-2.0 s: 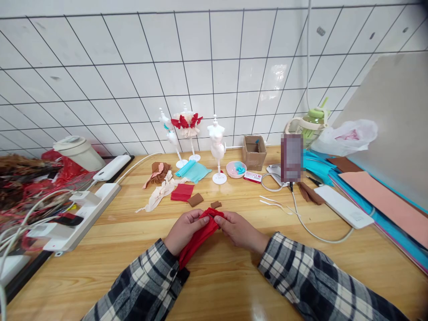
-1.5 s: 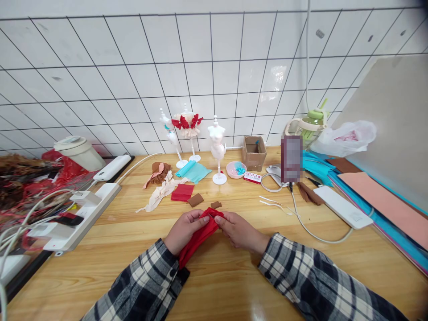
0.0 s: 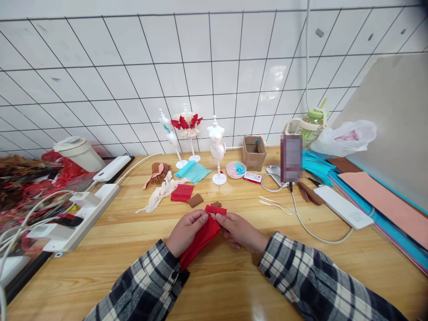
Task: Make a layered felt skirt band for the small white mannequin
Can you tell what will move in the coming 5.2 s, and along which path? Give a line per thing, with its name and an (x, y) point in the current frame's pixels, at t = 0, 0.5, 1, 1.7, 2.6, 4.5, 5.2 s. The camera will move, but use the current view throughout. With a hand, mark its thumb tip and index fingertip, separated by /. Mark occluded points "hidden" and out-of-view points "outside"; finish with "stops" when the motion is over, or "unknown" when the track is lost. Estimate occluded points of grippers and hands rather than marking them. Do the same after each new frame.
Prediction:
large folded red fabric: (201, 237) (201, 238) (201, 238) (198, 236) (199, 236) hidden (315, 183)
small red fabric strip: (216, 210) (216, 210) (216, 209) (223, 217) (216, 214) (215, 204) (215, 204)
small thread snips: (214, 216) (214, 216) (222, 211) (234, 203) (234, 206) hidden (349, 176)
left hand: (210, 216)/(213, 221) (210, 216)/(214, 219) (210, 217)/(214, 220) (205, 211)/(206, 211) (207, 216)/(197, 208) (230, 250)/(236, 234) (230, 249)/(236, 235)
right hand: (215, 213)/(217, 226) (215, 215)/(217, 227) (214, 214)/(217, 227) (223, 206)/(229, 212) (220, 215)/(229, 214) unknown

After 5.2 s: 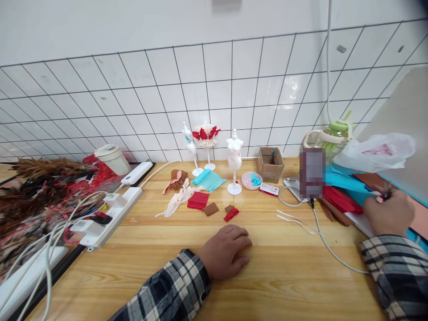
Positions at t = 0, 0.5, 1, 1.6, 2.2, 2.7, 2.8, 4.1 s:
turquoise fabric piece: (209, 181) (211, 180) (208, 174) (233, 239) (222, 241) (228, 210) (227, 212) (227, 237)
small thread snips: (384, 194) (273, 244) (262, 242) (251, 219) (229, 239) (251, 221) (251, 223) (245, 226)
left hand: (248, 263)/(254, 249) (196, 175)/(196, 177) (194, 171)/(193, 171) (213, 245)/(226, 246) (217, 251)/(214, 236) (231, 226)/(228, 222) (236, 228)/(233, 220) (233, 248)/(236, 241)
right hand: (372, 195)/(382, 192) (277, 243)/(271, 244) (268, 245)/(262, 244) (241, 219)/(244, 219) (230, 247)/(231, 240) (241, 219)/(243, 219) (239, 221)/(241, 220) (229, 244)/(243, 232)

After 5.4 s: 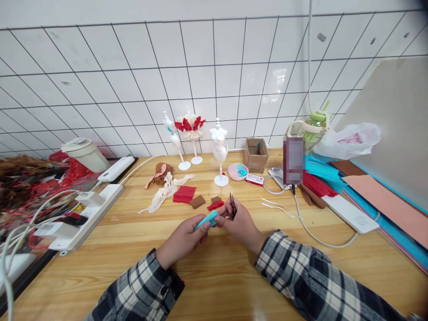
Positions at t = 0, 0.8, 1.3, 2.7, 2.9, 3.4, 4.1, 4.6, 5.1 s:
turquoise fabric piece: (207, 220) (203, 212) (204, 213) (205, 215) (204, 218) (202, 223) stops
small thread snips: (233, 207) (211, 217) (210, 220) (210, 221) hidden hidden hidden hidden hidden
left hand: (212, 224)/(212, 233) (207, 213)/(207, 221) (208, 215)/(209, 223) (208, 217)/(209, 224) (207, 216)/(209, 222) (205, 215)/(209, 223) stops
right hand: (215, 218)/(229, 213) (213, 221)/(215, 230) stops

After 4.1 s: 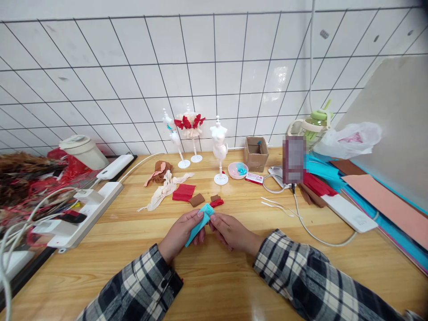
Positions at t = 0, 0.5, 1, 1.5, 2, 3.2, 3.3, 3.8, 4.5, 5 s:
turquoise fabric piece: (202, 222) (203, 223) (204, 223) (203, 221) (204, 221) (203, 221) (203, 221) (202, 222) (210, 223) (208, 221)
small thread snips: hidden hidden hidden (214, 225) (216, 227) (217, 227) (217, 227) (215, 226) (225, 210) (222, 211)
left hand: (205, 212)/(207, 225) (208, 214)/(210, 224) (207, 213)/(209, 224) (205, 212)/(208, 224) (206, 213)/(210, 224) (206, 213)/(209, 224) (205, 213)/(209, 224) (206, 213)/(208, 224) (206, 215)/(209, 215) (203, 211)/(205, 217)
right hand: (211, 215)/(213, 230) (211, 214)/(215, 229) (210, 214)/(214, 230) (210, 215)/(213, 229) (211, 214)/(216, 229) (212, 214)/(215, 229) (212, 214)/(216, 230) (210, 215)/(216, 231) (210, 220)/(220, 212) (211, 227)/(218, 217)

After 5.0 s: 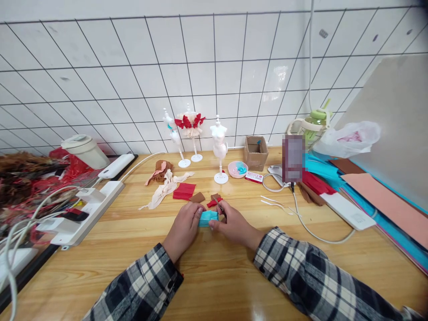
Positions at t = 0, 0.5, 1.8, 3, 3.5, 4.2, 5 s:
turquoise fabric piece: (208, 218) (206, 223) (195, 209) (202, 211) stops
small thread snips: (221, 210) (222, 210) (208, 216) stops
left hand: (203, 209)/(206, 215) (210, 226)/(208, 231) (202, 212)/(200, 213) (208, 213)/(208, 218) (207, 212)/(208, 219) stops
right hand: (211, 225)/(218, 215) (213, 222)/(220, 214) (212, 215)/(217, 232) (211, 215)/(216, 228) stops

